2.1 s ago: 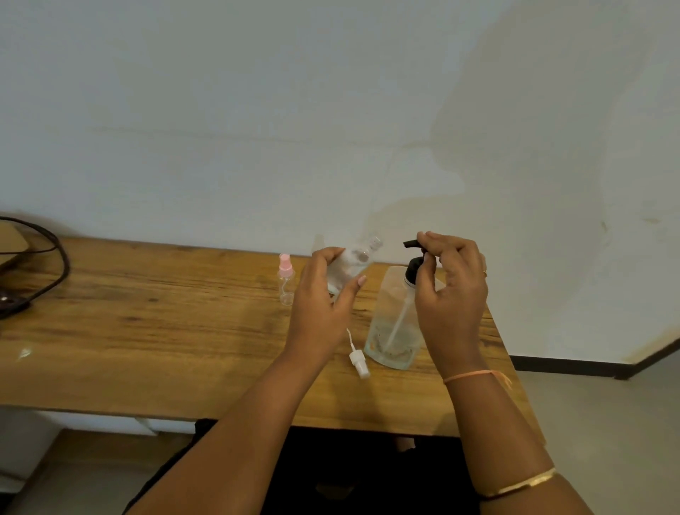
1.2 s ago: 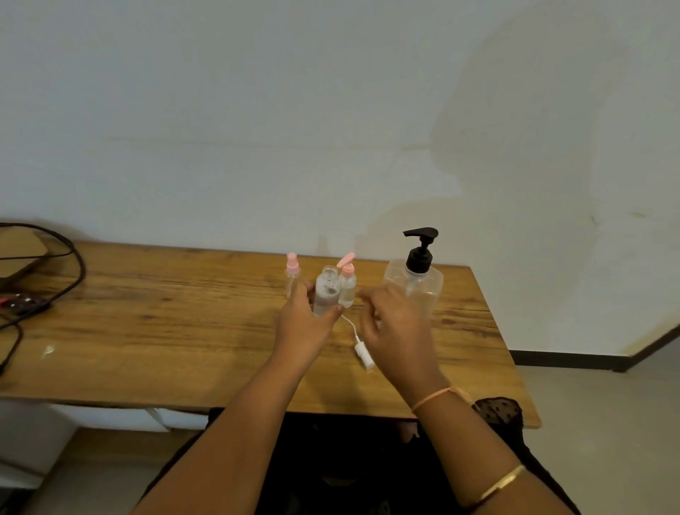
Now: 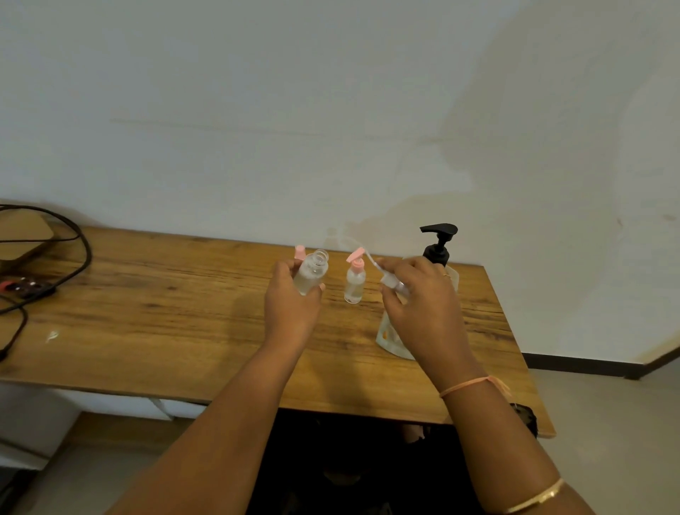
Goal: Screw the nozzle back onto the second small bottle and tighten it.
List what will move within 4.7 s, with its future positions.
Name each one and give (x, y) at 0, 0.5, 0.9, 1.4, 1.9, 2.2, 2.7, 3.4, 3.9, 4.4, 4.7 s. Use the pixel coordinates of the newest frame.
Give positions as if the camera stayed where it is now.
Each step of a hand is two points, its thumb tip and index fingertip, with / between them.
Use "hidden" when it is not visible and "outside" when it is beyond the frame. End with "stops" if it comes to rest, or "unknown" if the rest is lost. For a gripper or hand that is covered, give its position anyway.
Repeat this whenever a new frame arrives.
small clear bottle (white-nozzle bottle): (309, 274) (306, 274) (331, 283) (350, 295) (351, 297) (353, 295) (357, 293) (356, 293) (359, 295) (357, 287) (354, 293)
white spray nozzle with tube: (392, 281) (389, 282) (367, 280) (379, 282) (387, 279) (379, 272) (373, 262) (370, 262) (377, 265) (368, 259) (369, 263)
left hand: (323, 280)/(303, 260) (319, 281)/(300, 259) (337, 290)/(332, 272) (367, 304)/(356, 285) (368, 306)/(358, 287) (370, 309)/(357, 292) (377, 306)/(359, 289) (379, 301)/(360, 281) (379, 304)/(362, 282) (378, 304)/(352, 288) (377, 303)/(355, 287)
right hand: (385, 281)/(377, 258) (394, 291)/(378, 265) (374, 291)/(360, 256) (376, 285)/(366, 265) (362, 267)/(391, 290) (364, 285)/(368, 252) (356, 277)/(359, 249) (348, 271)/(370, 261) (348, 268)/(369, 257) (365, 276)/(356, 254) (350, 273)/(367, 260)

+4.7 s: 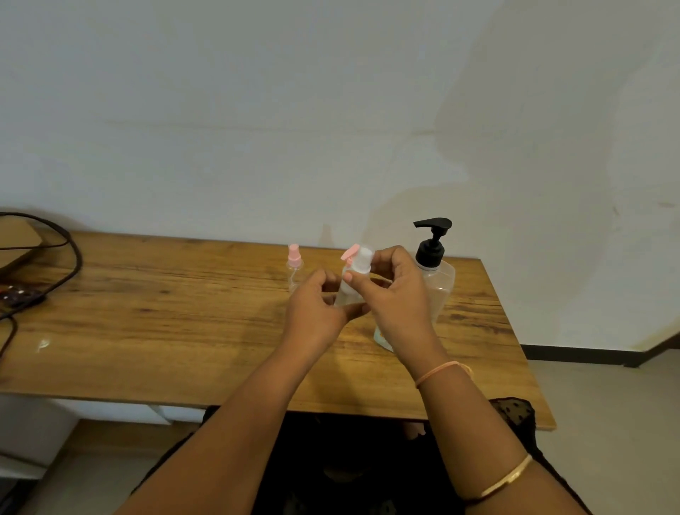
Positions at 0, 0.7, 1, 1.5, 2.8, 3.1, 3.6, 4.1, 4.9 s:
small clear bottle (white-nozzle bottle): (348, 291) (354, 288) (349, 291) (347, 292) (324, 283) (325, 277) stops
white spray nozzle with tube: (362, 260) (362, 257) (362, 259) (358, 261) (324, 264) (325, 260) stops
pink spray nozzle with tube: (294, 254) (294, 254) (294, 254) (294, 254) (294, 254) (294, 254) (294, 254) (294, 254) (292, 267)
left hand: (372, 301)/(349, 285) (372, 303)/(355, 285) (367, 295)/(352, 287) (368, 300)/(352, 286) (333, 288)/(324, 285) (333, 286)/(326, 280) (332, 292)/(322, 284) (306, 295)/(285, 274) (298, 296)/(291, 274)
right hand: (344, 271)/(361, 257) (348, 274)/(346, 241) (344, 270)/(344, 257) (346, 274)/(342, 263) (358, 295)/(353, 276) (357, 293)/(349, 276) (350, 298)/(344, 280) (325, 321)/(318, 310) (330, 304)/(325, 295)

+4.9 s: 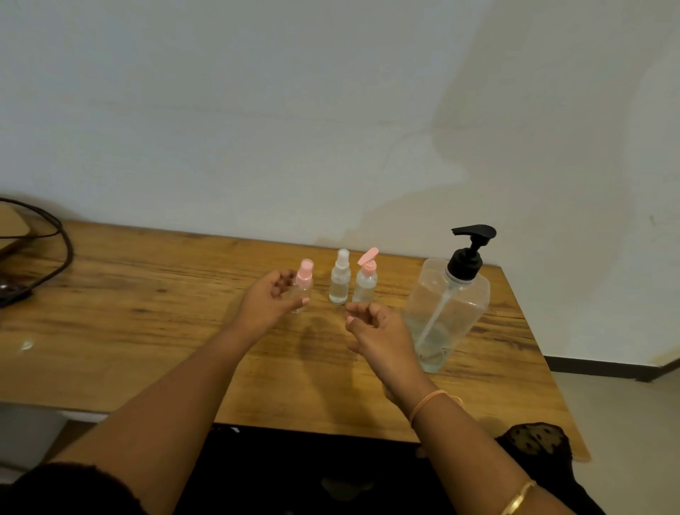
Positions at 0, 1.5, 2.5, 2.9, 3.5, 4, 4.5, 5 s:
small clear bottle (pink-nozzle bottle): (301, 294) (350, 313) (343, 310) (344, 306) (293, 287) (321, 298) (328, 307) (331, 312)
pink spray nozzle with tube: (305, 272) (391, 312) (382, 312) (381, 310) (395, 335) (367, 361) (371, 366) (360, 374)
left hand: (309, 302)/(301, 277) (361, 319)/(365, 291) (350, 319)/(354, 287) (348, 315)/(351, 284) (294, 300)/(283, 274) (324, 308)/(315, 283) (330, 320)/(322, 296) (331, 327)/(324, 301)
right hand: (346, 314)/(341, 305) (357, 298)/(373, 299) (356, 300)/(369, 282) (359, 307)/(365, 301) (388, 317)/(393, 324) (365, 351)/(370, 343) (359, 351)/(375, 339) (355, 360)/(366, 352)

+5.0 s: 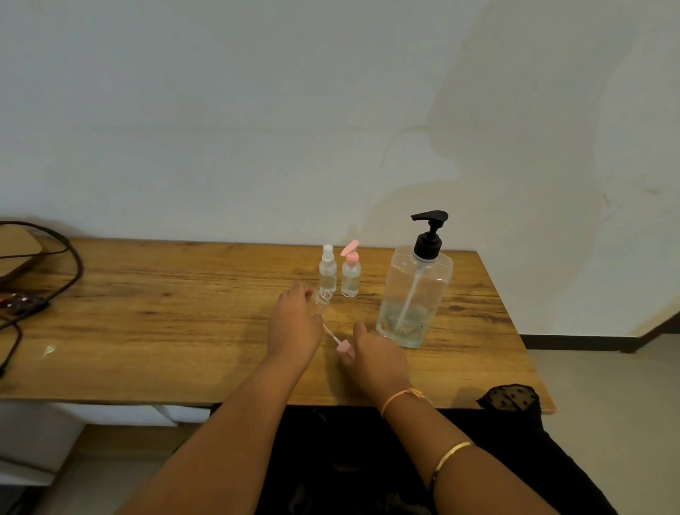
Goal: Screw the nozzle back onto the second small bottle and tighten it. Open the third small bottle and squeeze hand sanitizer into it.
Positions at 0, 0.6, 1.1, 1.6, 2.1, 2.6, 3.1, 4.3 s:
small clear bottle (pink-nozzle bottle): (319, 299) (330, 300) (333, 300) (346, 289) (346, 290) (363, 275) (368, 267) (387, 245)
pink spray nozzle with tube: (345, 348) (377, 342) stops
left hand: (320, 312)/(312, 289) (330, 312)/(321, 289) (336, 312)/(326, 288) (352, 298)/(342, 276) (353, 298)/(344, 275) (375, 280)/(369, 249) (383, 275)/(373, 239) (398, 253)/(381, 224)
right hand: (343, 340)/(353, 333) (379, 332)/(384, 339) (368, 317)/(386, 326) (410, 275)/(455, 245) (409, 277)/(430, 242) (437, 235)/(459, 204) (433, 236)/(430, 204) (434, 236)/(428, 214)

